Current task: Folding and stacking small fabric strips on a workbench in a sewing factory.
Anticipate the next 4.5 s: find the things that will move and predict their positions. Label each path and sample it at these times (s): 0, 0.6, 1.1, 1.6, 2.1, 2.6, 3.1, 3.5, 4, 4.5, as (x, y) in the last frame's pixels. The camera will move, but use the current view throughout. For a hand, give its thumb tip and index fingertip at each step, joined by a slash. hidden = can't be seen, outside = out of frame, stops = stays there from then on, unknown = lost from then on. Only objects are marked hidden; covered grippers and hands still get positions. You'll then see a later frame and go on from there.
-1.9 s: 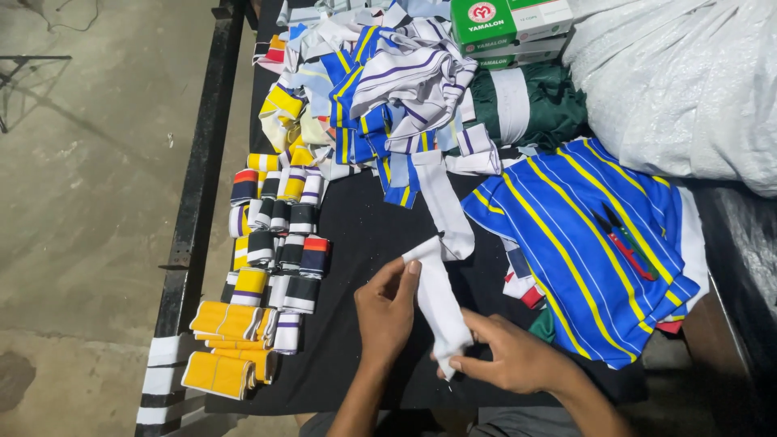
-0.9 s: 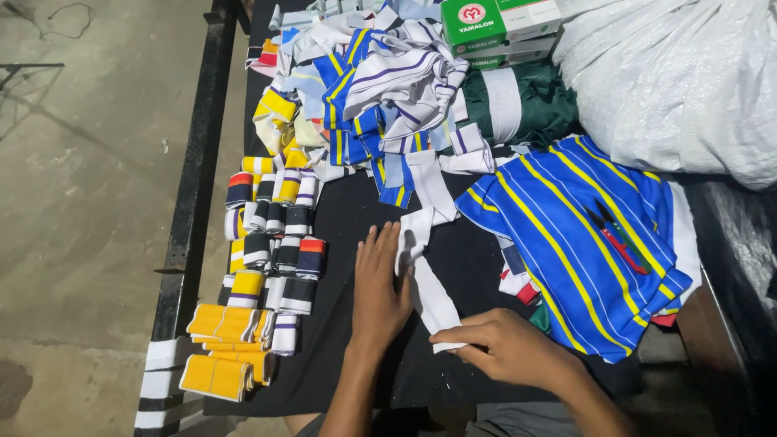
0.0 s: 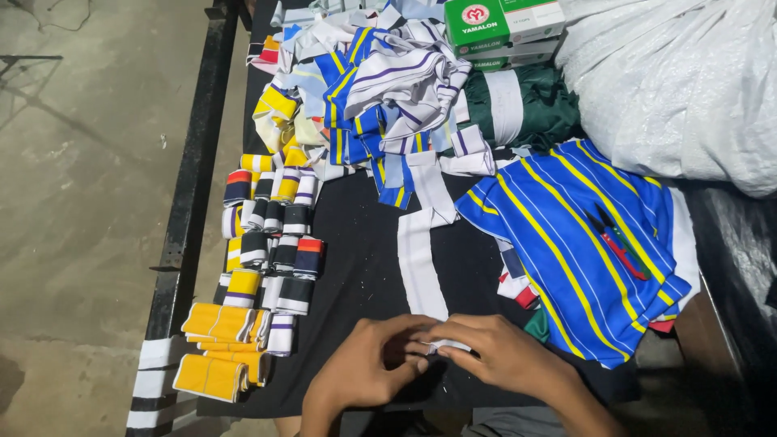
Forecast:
left hand: (423, 363)/(443, 331) (423, 334)/(423, 309) (401, 325)/(405, 309) (405, 324)/(411, 309) (417, 347)/(421, 342) (418, 343)/(424, 339) (414, 336)/(418, 332) (411, 341)/(418, 336) (413, 343)/(420, 331) (415, 340)/(422, 326)
right hand: (442, 355)/(425, 339) (438, 330)/(422, 315) (432, 359)/(431, 350) (435, 362)/(437, 351) (433, 352)/(437, 347) (439, 347)/(436, 341) (439, 343)/(436, 336) (441, 340)/(435, 335) (442, 338)/(438, 329) (442, 330)/(433, 321)

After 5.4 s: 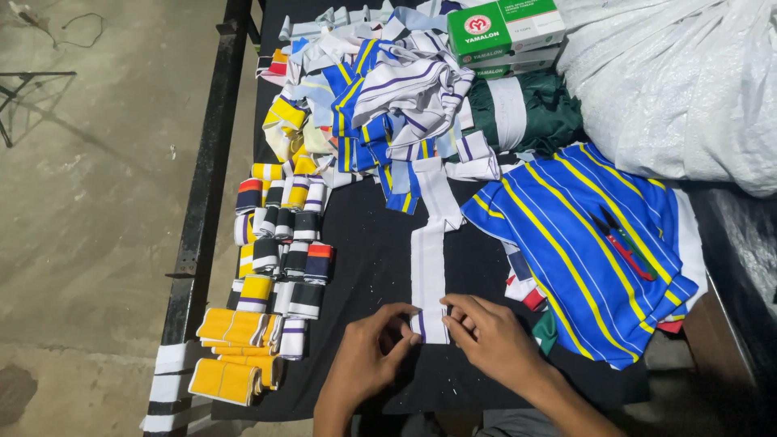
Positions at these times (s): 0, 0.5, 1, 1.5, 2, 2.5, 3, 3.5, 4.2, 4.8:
left hand: (418, 338)/(417, 314) (413, 327)/(418, 316) (428, 344)/(428, 324) (423, 335)/(425, 328) (424, 336)/(427, 327) (419, 329)/(421, 326) (415, 322)/(413, 302) (412, 324)/(411, 318) (417, 330)/(409, 331) (419, 340)/(423, 326)
right hand: (446, 323)/(441, 304) (437, 354)/(441, 343) (441, 345)/(444, 342) (437, 337)/(441, 336) (440, 338)/(436, 332) (442, 334)/(438, 327) (449, 318)/(442, 293) (450, 325)/(442, 311) (441, 335)/(443, 326) (440, 340)/(443, 338)

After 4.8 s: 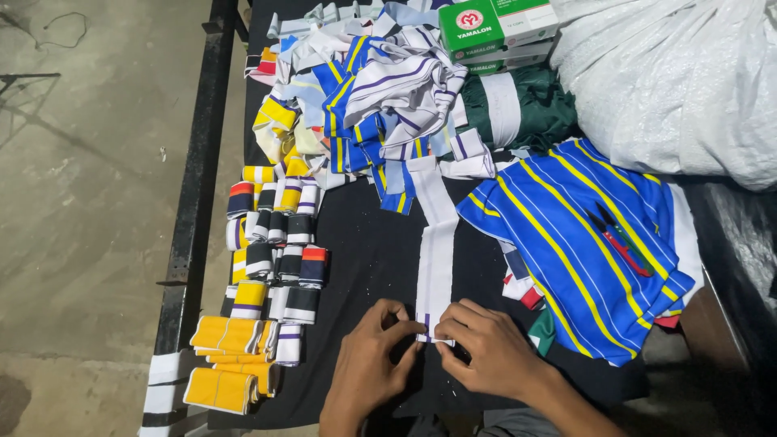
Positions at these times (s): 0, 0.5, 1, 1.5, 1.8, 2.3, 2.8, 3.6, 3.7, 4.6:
left hand: (417, 344)/(421, 329) (424, 338)/(425, 332) (432, 337)/(428, 301) (421, 334)/(420, 314) (415, 328)/(414, 323) (407, 342)/(427, 314) (422, 326)/(420, 317) (418, 314)/(421, 286) (418, 314)/(418, 284) (425, 328)/(427, 315)
right hand: (438, 343)/(441, 341) (445, 337)/(445, 331) (446, 326)/(443, 324) (443, 322)/(439, 307) (459, 321)/(456, 320) (445, 350)/(444, 347) (443, 309)/(440, 297) (451, 311)/(449, 293) (450, 311)/(449, 293) (444, 323)/(443, 316)

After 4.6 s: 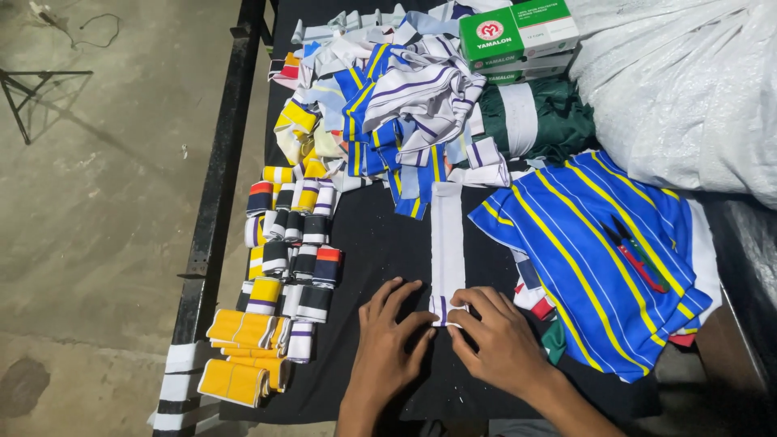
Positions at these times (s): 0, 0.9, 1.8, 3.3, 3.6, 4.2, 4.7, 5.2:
white fabric strip with purple stripe: (448, 256) (447, 261) (446, 261) (445, 266) (447, 273) (447, 282) stops
left hand: (432, 330)/(434, 317) (431, 302)/(432, 292) (429, 320)/(436, 297) (425, 306)/(433, 294) (420, 318)/(437, 295) (421, 313)/(430, 301) (416, 307)/(424, 285) (418, 310)/(427, 282)
right hand: (451, 327)/(450, 319) (459, 310)/(449, 286) (455, 318)/(452, 309) (459, 310)/(456, 302) (461, 313)/(459, 309) (458, 291)/(453, 279) (471, 299)/(467, 297) (456, 324)/(461, 308)

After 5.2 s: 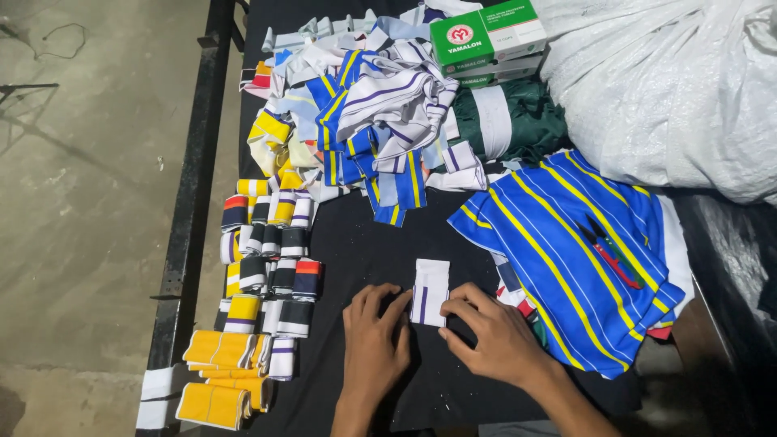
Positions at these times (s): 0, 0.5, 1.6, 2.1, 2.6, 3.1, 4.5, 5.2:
white fabric strip with purple stripe: (430, 294) (435, 288) (427, 298) (426, 292) (424, 296) (427, 312) (439, 320) (436, 321)
left hand: (402, 321)/(410, 292) (404, 276)/(420, 227) (410, 328)/(414, 311) (413, 312)/(409, 289) (410, 310)/(404, 307) (399, 322)/(413, 313) (430, 330)/(434, 315) (432, 319)/(431, 314)
right hand: (440, 333)/(444, 316) (436, 331)/(440, 315) (442, 308)/(442, 300) (444, 318)/(440, 302) (442, 317)/(437, 314) (440, 315)/(434, 306) (452, 311)/(435, 301) (440, 330)/(431, 320)

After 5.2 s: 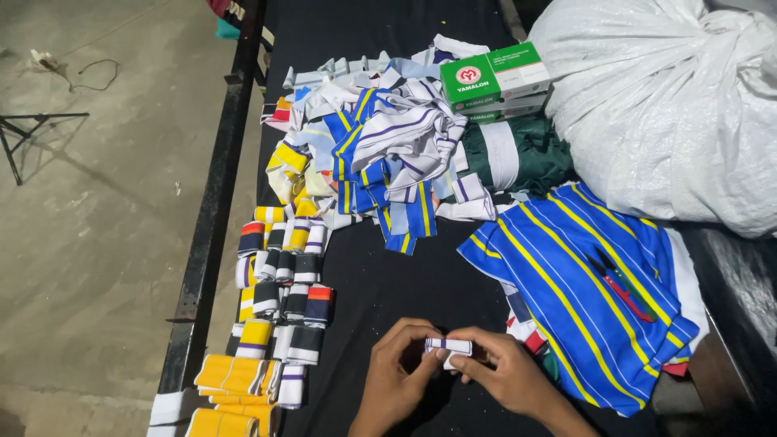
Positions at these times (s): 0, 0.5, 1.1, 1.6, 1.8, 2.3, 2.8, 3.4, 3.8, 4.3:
white fabric strip with purple stripe: (448, 350) (446, 344) (450, 345) (450, 340) (439, 321) (337, 260) (326, 265) stops
blue fabric strip with yellow stripes: (420, 210) (420, 210) (420, 210) (420, 210) (420, 210) (420, 210) (420, 210) (420, 210) (427, 212) (423, 250)
left hand: (444, 347)/(442, 342) (440, 343)/(442, 336) (433, 346)/(445, 344) (442, 344)/(445, 334) (433, 333)/(433, 321) (420, 330)/(424, 337) (414, 337)/(409, 351) (422, 332)/(427, 336) (423, 330)/(430, 335) (414, 327)/(421, 317)
right hand: (451, 359)/(442, 348) (452, 354)/(442, 335) (465, 347)/(450, 340) (475, 341)/(457, 323) (445, 328)/(445, 291) (336, 257)/(343, 251) (327, 258)/(327, 256) (346, 250)/(349, 240) (425, 241)/(417, 232) (441, 317)/(436, 317)

